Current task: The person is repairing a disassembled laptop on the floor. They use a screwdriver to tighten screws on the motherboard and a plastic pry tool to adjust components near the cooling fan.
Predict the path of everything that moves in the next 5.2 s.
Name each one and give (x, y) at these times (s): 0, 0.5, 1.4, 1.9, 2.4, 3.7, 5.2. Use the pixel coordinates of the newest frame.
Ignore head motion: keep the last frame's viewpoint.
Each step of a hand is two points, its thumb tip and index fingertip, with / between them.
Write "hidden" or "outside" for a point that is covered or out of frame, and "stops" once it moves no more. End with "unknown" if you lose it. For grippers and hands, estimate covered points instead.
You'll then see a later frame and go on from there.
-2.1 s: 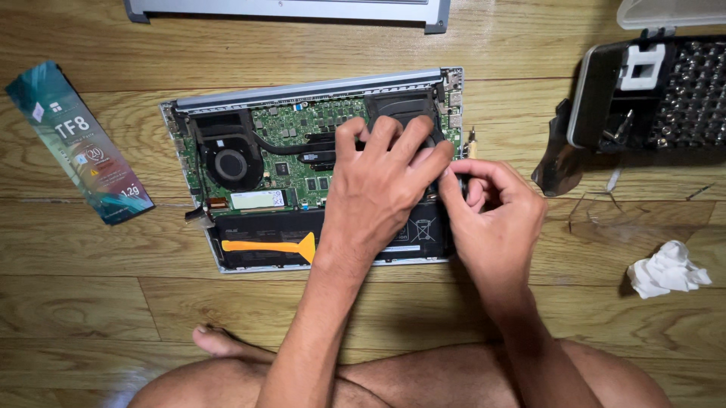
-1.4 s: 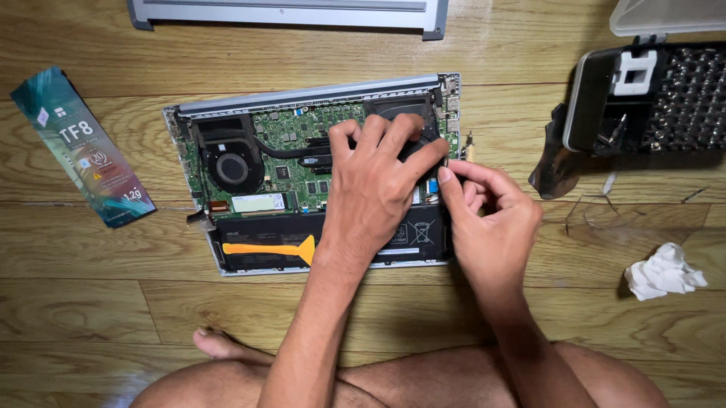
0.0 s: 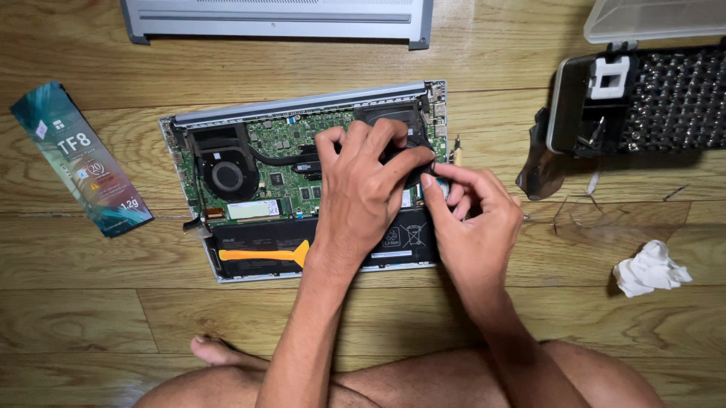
left hand: (413, 159)/(428, 156) (422, 156)/(421, 155) (425, 156)/(428, 152) (424, 152)/(430, 157) (426, 156)/(429, 158) (423, 175)/(433, 166) (393, 191)/(437, 167)
right hand: (430, 176)/(435, 166) (439, 170)/(439, 167) (433, 172)/(433, 172) (439, 171)/(437, 166) (444, 169)/(441, 172) (441, 173)/(439, 178) (434, 193)/(441, 188)

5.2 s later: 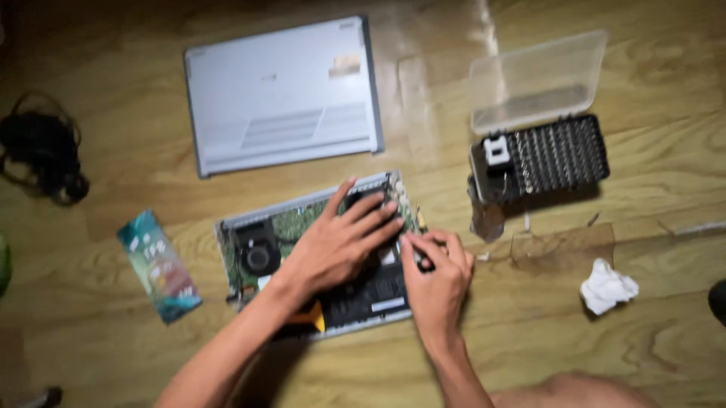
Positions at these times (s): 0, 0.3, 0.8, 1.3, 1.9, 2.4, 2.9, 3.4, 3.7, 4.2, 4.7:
thin black laptop cable: hidden hidden (403, 230) (406, 226) (404, 228) (403, 226) (403, 226) (402, 229) (402, 229) (404, 233) (420, 229)
left hand: (375, 244)/(401, 222) (380, 243)/(400, 219) (374, 234)/(399, 216) (368, 230)/(395, 209) (371, 227)/(397, 214) (371, 234)/(398, 215) (374, 230)/(399, 216) (389, 212)/(402, 207) (382, 223)/(400, 208) (381, 227)/(403, 213) (371, 243)/(403, 223)
right hand: (403, 241)/(406, 236) (406, 237)/(406, 233) (407, 234)/(406, 234) (408, 231)/(408, 235) (404, 232)/(405, 235) (404, 230)/(405, 233) (404, 232)/(405, 235) (403, 234)/(404, 233) (404, 233)/(405, 231) (404, 239)/(408, 238) (425, 233)/(424, 232)

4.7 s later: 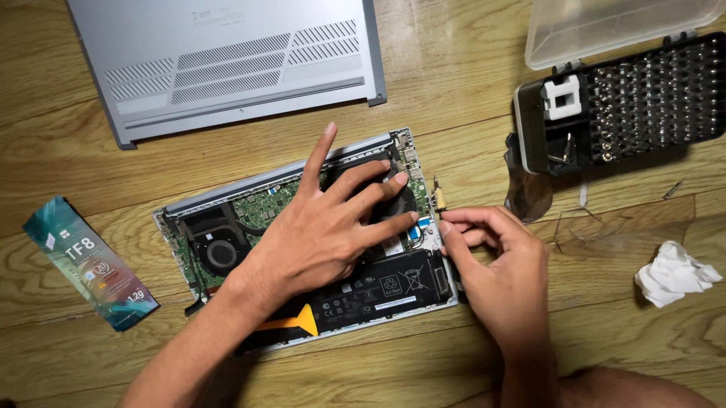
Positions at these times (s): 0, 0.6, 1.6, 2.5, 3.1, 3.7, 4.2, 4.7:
thin black laptop cable: (438, 218) (418, 224) (420, 221) (418, 224) (417, 223) (454, 216) (439, 213) (416, 227)
left hand: (370, 236)/(417, 213) (369, 225)/(408, 198) (361, 216)/(408, 187) (369, 240)/(411, 217) (378, 237)/(409, 216) (368, 245)/(422, 190) (416, 312)/(399, 256) (409, 232)/(402, 206)
right hand: (445, 224)/(444, 221) (422, 228)/(422, 229) (424, 221)/(421, 226) (424, 227)/(421, 230) (418, 233)/(414, 232) (472, 199)/(469, 208) (454, 214)/(455, 206) (418, 232)/(427, 223)

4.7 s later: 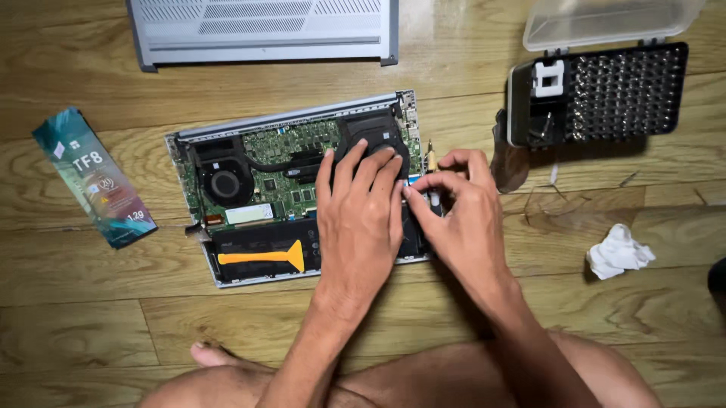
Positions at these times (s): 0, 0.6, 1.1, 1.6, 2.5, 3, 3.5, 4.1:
left hand: (401, 184)/(398, 161) (392, 188)/(399, 165) (389, 191)/(399, 165) (390, 193)/(398, 168) (402, 188)/(401, 177) (410, 181)/(403, 174) (411, 180)/(402, 162) (409, 183)/(402, 160)

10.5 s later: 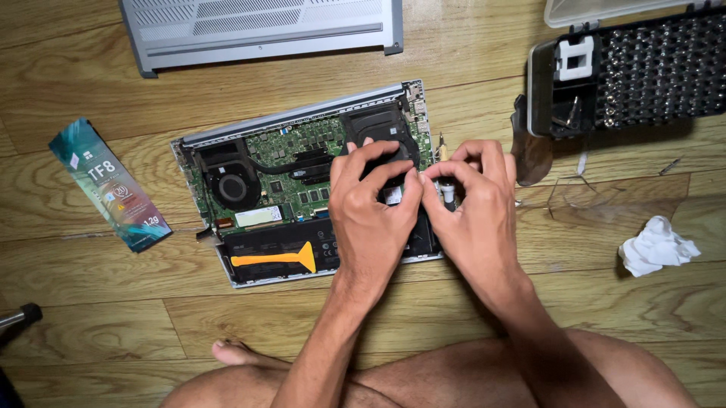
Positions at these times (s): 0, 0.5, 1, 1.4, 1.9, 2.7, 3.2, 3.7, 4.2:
left hand: (412, 171)/(411, 165) (413, 172)/(411, 164) (413, 171)/(412, 166) (405, 172)/(410, 164) (420, 186)/(418, 187) (419, 181)/(422, 183) (419, 181)/(418, 184) (418, 181)/(418, 184) (408, 175)/(409, 169)
right hand: (427, 181)/(430, 178) (425, 183)/(426, 178) (427, 188)/(426, 179) (419, 188)/(425, 179) (434, 189)/(425, 184) (442, 192)/(428, 185) (437, 190)/(425, 185) (428, 184)/(424, 184) (429, 183)/(424, 180)

